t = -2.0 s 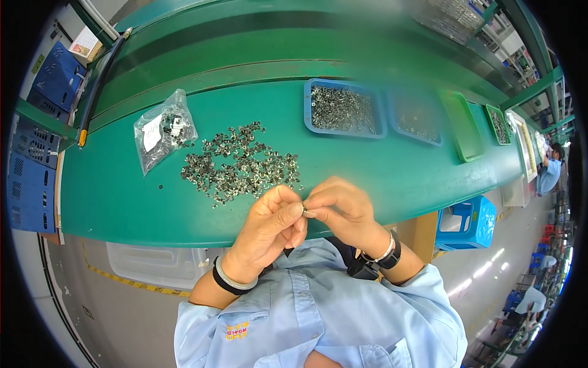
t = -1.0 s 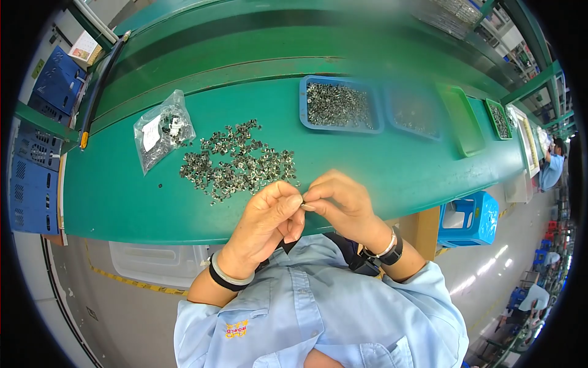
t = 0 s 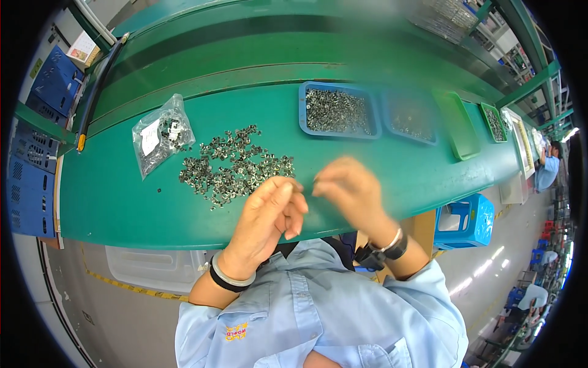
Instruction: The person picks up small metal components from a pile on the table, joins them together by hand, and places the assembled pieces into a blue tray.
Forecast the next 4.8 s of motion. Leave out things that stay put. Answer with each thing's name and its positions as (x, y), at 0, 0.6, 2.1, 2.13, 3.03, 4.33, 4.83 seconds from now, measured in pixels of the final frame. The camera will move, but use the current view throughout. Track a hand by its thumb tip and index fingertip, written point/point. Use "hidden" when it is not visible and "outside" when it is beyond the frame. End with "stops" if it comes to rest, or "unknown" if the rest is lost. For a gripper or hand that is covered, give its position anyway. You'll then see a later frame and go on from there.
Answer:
small metal component: hidden (295, 157) (311, 205) (312, 206) (314, 207) hidden hidden
left hand: (286, 186)/(297, 189) (262, 193)/(272, 191) (301, 200)/(306, 203) (301, 200)/(306, 204) (302, 203)/(306, 206) (248, 187)/(259, 189) (261, 192)/(272, 194)
right hand: (318, 186)/(321, 179) (302, 161)/(299, 151) (315, 209)/(319, 201) (315, 210)/(319, 201) (316, 213)/(319, 206) (334, 119)/(336, 114) (309, 195)/(308, 185)

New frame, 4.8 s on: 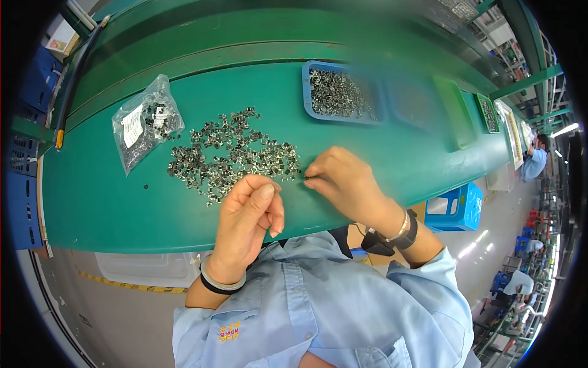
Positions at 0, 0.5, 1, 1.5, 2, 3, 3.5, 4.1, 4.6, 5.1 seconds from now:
small metal component: (305, 178) (324, 195) (333, 195) (334, 208) (343, 211) hidden hidden hidden hidden hidden
small metal component: hidden hidden hidden hidden hidden hidden (324, 164) (324, 164) (328, 175) (313, 187)
left hand: (264, 186)/(276, 187) (306, 192)/(315, 192) (314, 191)/(319, 193) (315, 200)/(314, 205) (319, 202)/(322, 207) (287, 205)/(295, 205) (286, 207)/(294, 205) (286, 214)/(295, 211) (297, 194)/(307, 194) (299, 187)/(311, 191)
right hand: (313, 184)/(313, 175) (320, 199)/(325, 187) (328, 199)/(332, 189) (328, 209)/(333, 202) (333, 210)/(339, 203) (328, 127)/(319, 119) (356, 133)/(345, 126) (350, 144)/(342, 137) (335, 181)/(331, 170) (317, 196)/(317, 182)

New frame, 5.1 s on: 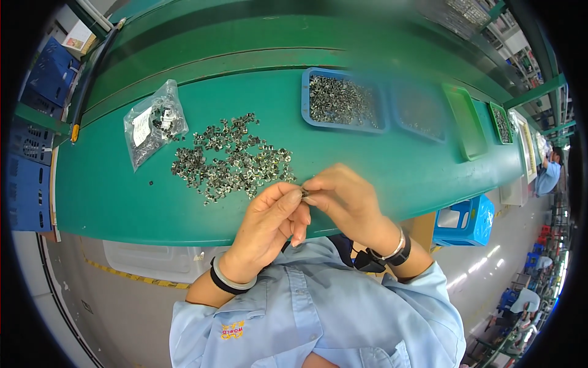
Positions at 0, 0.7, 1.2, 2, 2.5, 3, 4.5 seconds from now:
left hand: (291, 192)/(303, 196) (288, 190)/(297, 196) (287, 190)/(293, 200) (288, 190)/(294, 197) (286, 196)/(294, 200) (289, 196)/(295, 201) (269, 189)/(282, 192)
right hand: (309, 201)/(309, 188) (306, 198)/(308, 189) (305, 203)/(308, 193) (305, 199)/(307, 191) (304, 206)/(308, 195) (303, 205)/(306, 196) (319, 186)/(322, 176)

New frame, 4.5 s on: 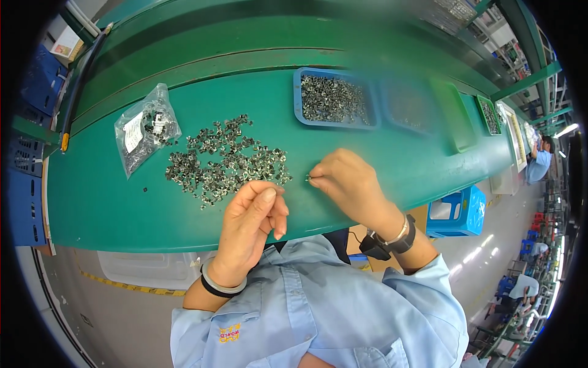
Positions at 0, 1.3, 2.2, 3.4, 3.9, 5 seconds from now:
small metal component: (309, 178) (298, 198) (299, 207) (301, 202) hidden hidden
left hand: (267, 190)/(280, 192) (287, 196)/(295, 196) (288, 200)/(291, 205) (288, 197)/(293, 200) (267, 198)/(275, 198) (282, 187)/(295, 186)
right hand: (316, 185)/(319, 175) (304, 202)/(307, 194) (303, 211)/(306, 201) (306, 202)/(308, 195) (315, 133)/(314, 125) (305, 196)/(303, 181)

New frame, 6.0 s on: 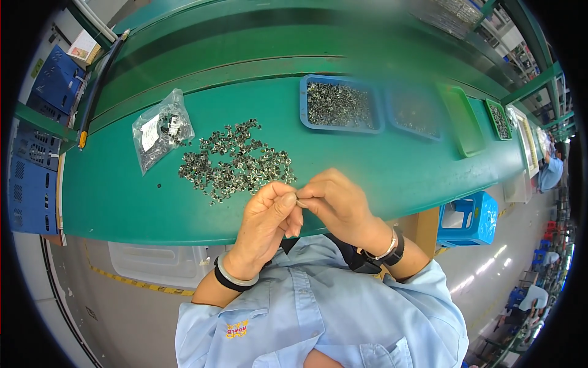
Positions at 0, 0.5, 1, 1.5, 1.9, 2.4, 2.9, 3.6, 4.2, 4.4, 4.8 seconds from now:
small metal component: hidden hidden hidden hidden hidden hidden (297, 181) (300, 200) (300, 202) (300, 206) (299, 199)
left hand: (287, 193)/(296, 197) (287, 193)/(296, 199) (288, 194)/(294, 197) (287, 197)/(295, 203) (289, 198)/(296, 202) (265, 195)/(275, 194) (272, 196)/(282, 193) (287, 195)/(301, 198) (290, 198)/(298, 203) (289, 200)/(295, 207) (289, 194)/(295, 200)
right hand: (302, 203)/(304, 193) (303, 203)/(305, 193) (305, 201)/(305, 192) (305, 208)/(308, 199) (302, 209)/(307, 202) (342, 100)/(344, 93) (307, 184)/(304, 177) (308, 204)/(307, 195) (306, 206)/(306, 197) (304, 210)/(306, 200) (309, 203)/(308, 195)

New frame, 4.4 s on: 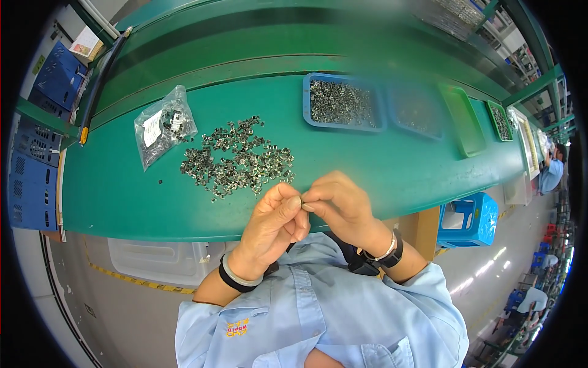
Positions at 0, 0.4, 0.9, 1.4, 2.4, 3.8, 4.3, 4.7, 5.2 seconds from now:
small metal component: (302, 202) (301, 195) (302, 200) (309, 178) hidden hidden hidden hidden hidden
small metal component: hidden hidden hidden hidden (293, 183) (306, 164) hidden hidden hidden
left hand: (291, 196)/(297, 203) (291, 190)/(297, 196) (289, 194)/(296, 199) (282, 186)/(295, 185) (285, 188)/(285, 183) (282, 193)/(280, 188) (282, 197)/(280, 191) stops
right hand: (306, 206)/(308, 196) (311, 200)/(310, 191) (307, 205)/(309, 198) (312, 184)/(315, 173) (303, 189)/(301, 179) (315, 169)/(315, 161) (347, 102)/(342, 92) (306, 158)/(306, 148) (305, 163)/(309, 154)

